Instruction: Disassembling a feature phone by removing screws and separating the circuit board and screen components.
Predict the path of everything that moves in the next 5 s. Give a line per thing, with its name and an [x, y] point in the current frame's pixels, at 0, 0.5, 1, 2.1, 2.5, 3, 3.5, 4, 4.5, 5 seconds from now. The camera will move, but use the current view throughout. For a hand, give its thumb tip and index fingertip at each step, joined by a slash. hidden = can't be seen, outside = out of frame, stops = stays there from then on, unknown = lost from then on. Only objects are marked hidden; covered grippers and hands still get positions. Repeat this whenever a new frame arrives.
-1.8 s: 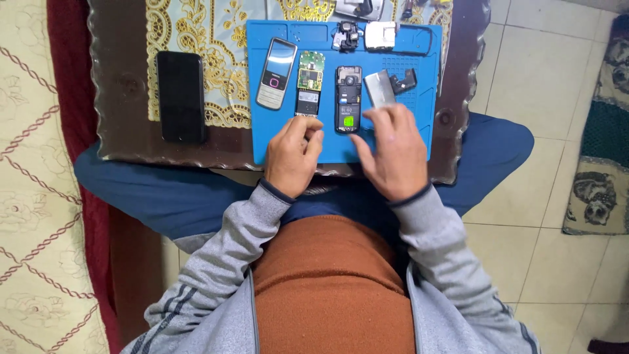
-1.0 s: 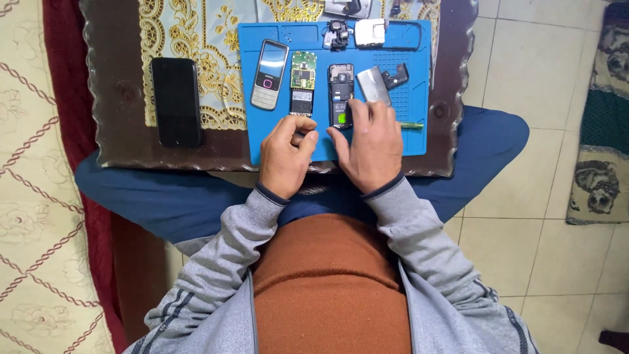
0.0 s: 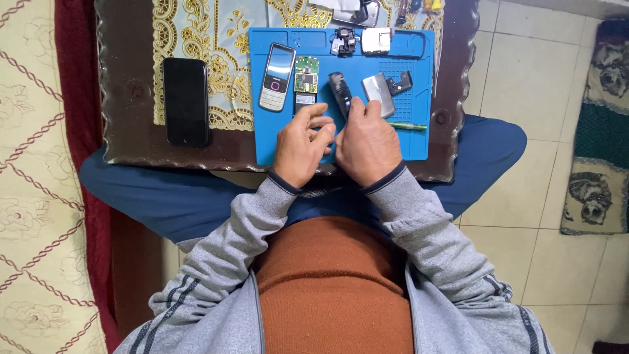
feature phone body with screen: [341, 96] [351, 100] [349, 114] [345, 112] [344, 113] [342, 114] [341, 113] [340, 111] [345, 113] [355, 121]
silver phone front cover with keypad: hidden [352, 104] [349, 118] hidden hidden hidden hidden hidden hidden hidden
left hand: [331, 126]/[325, 107] [342, 120]/[323, 76] [338, 129]/[330, 80] [348, 127]/[331, 74] [343, 130]/[332, 76] [342, 129]/[331, 76] [342, 131]/[332, 76] [340, 134]/[332, 78] [347, 137]/[337, 79] [349, 141]/[352, 80]
right hand: [349, 130]/[357, 99] [365, 122]/[363, 122] [367, 131]/[352, 123] [366, 145]/[352, 119] [365, 149]/[349, 118] [361, 147]/[350, 124] [356, 143]/[349, 121] [354, 139]/[345, 113] [357, 137]/[347, 112] [360, 125]/[352, 95]

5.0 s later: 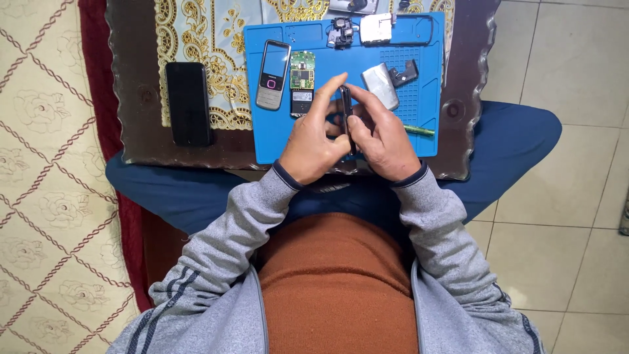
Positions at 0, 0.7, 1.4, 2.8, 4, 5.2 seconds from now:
feature phone body with screen: [348, 116] [344, 124] [343, 131] [349, 128] [334, 116] [333, 114]
silver phone front cover with keypad: hidden hidden hidden [350, 132] [336, 119] hidden
left hand: [343, 137]/[344, 73] [334, 135]/[334, 87] [340, 127]/[342, 93] [336, 119]/[328, 91] [329, 112]/[318, 68] [351, 126]/[324, 69]
right hand: [355, 120]/[348, 89] [348, 128]/[343, 84] [349, 123]/[345, 91] [363, 118]/[354, 96] [359, 133]/[348, 104] [350, 152]/[341, 120]

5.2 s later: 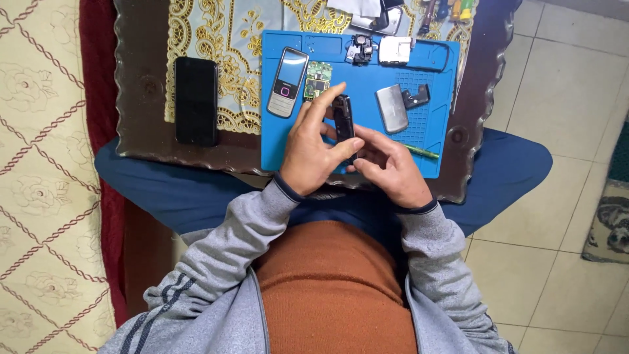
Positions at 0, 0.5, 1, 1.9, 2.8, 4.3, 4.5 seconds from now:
feature phone body with screen: [344, 126] [343, 132] [344, 137] [342, 139] [345, 137] [348, 130] [349, 131]
left hand: [361, 140]/[341, 82] [355, 144]/[339, 89] [357, 150]/[341, 96] [349, 167]/[342, 101] [343, 157]/[345, 93] [349, 156]/[349, 92] [351, 157]/[350, 92]
right hand: [356, 165]/[350, 132] [358, 169]/[349, 131] [358, 161]/[348, 130] [352, 154]/[343, 127] [355, 161]/[352, 119] [357, 164]/[366, 129] [363, 158]/[364, 129]

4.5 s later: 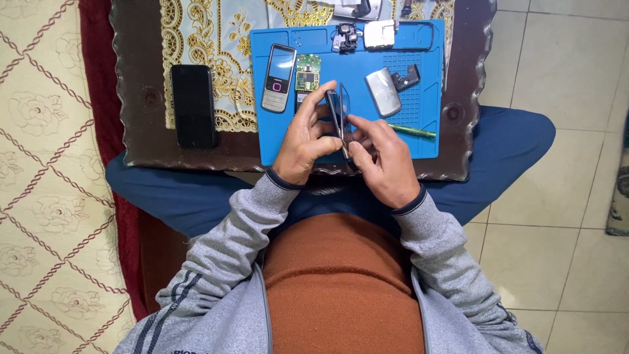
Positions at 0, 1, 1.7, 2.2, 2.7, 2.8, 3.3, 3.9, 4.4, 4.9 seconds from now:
feature phone body with screen: [335, 119] [326, 131] [331, 127] [336, 129] [338, 134] [338, 134] [334, 131] [330, 127] [341, 113] [342, 122]
silver phone front cover with keypad: [345, 118] [363, 117] [369, 116] [372, 111] [370, 100] [369, 98] [310, 110] [268, 115] [258, 117] [249, 121]
left hand: [340, 145]/[332, 80] [331, 146]/[314, 95] [349, 148]/[337, 100] [349, 153]/[339, 112] [311, 132]/[307, 109] [285, 110]/[273, 87] [307, 131]/[307, 129] [269, 128]/[271, 133] [259, 130]/[259, 137] [249, 141]/[242, 146]
right hand: [352, 144]/[351, 116] [378, 132]/[370, 120] [385, 130]/[384, 114] [387, 126]/[389, 103] [382, 117]/[386, 91] [379, 115]/[382, 88] [320, 127]/[318, 98] [328, 150]/[350, 106] [342, 139]/[366, 96] [378, 29]/[374, 13]

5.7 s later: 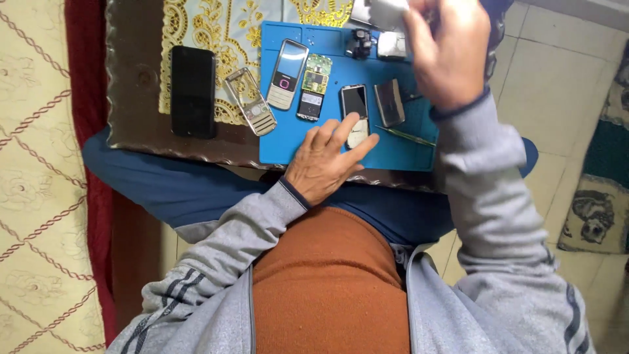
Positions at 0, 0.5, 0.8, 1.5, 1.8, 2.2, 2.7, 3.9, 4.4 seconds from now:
small white cleaning cloth: [387, 13] [404, 126] [405, 129] [407, 131] [406, 134] [401, 130] [354, 118] [355, 76] [407, 121]
left hand: [362, 159]/[375, 135] [365, 142]/[374, 119] [366, 143]/[364, 124] [372, 139]/[368, 123] [356, 138]/[357, 132] [356, 140]/[349, 113] [345, 145]/[338, 113] [345, 148]/[337, 114] [344, 146]/[339, 109]
right hand: [407, 13]/[414, 8] [423, 123]/[420, 118] [422, 127]/[419, 123] [425, 129]/[422, 125] [423, 131]/[422, 127] [417, 126]/[417, 122] [363, 129]/[357, 120] [366, 89]/[368, 92] [419, 121]/[413, 112]

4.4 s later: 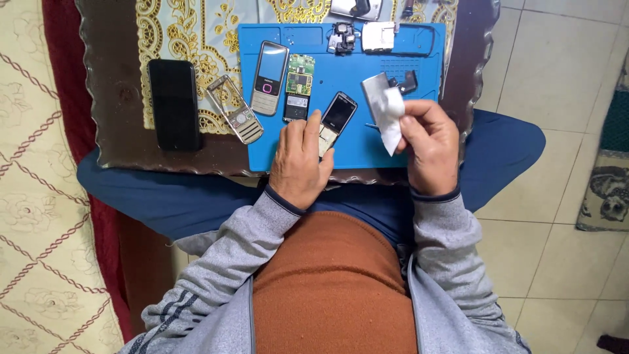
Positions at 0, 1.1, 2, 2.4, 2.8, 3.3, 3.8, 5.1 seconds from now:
feature phone body with screen: [334, 122] [329, 122] [294, 135] stops
silver phone front cover with keypad: [235, 109] [235, 109] [235, 105] [242, 107] [241, 102] [259, 115] [276, 121] [262, 123]
small white cleaning cloth: [390, 118] [331, 109] [374, 136] [376, 140] [371, 147] [377, 140] stops
left hand: [329, 147]/[319, 110] [333, 147]/[318, 118] [265, 125]/[223, 105] [266, 127]/[226, 100] [247, 124]/[236, 112] [270, 134]/[267, 128] [275, 133]/[281, 132] [265, 135]/[270, 140]
right hand: [402, 117]/[397, 108] [336, 115]/[331, 117] [397, 151]/[382, 133] [400, 142]/[388, 126] [383, 141]/[369, 128] [293, 134]/[289, 123] [295, 132]/[296, 138] [297, 128]/[291, 125]

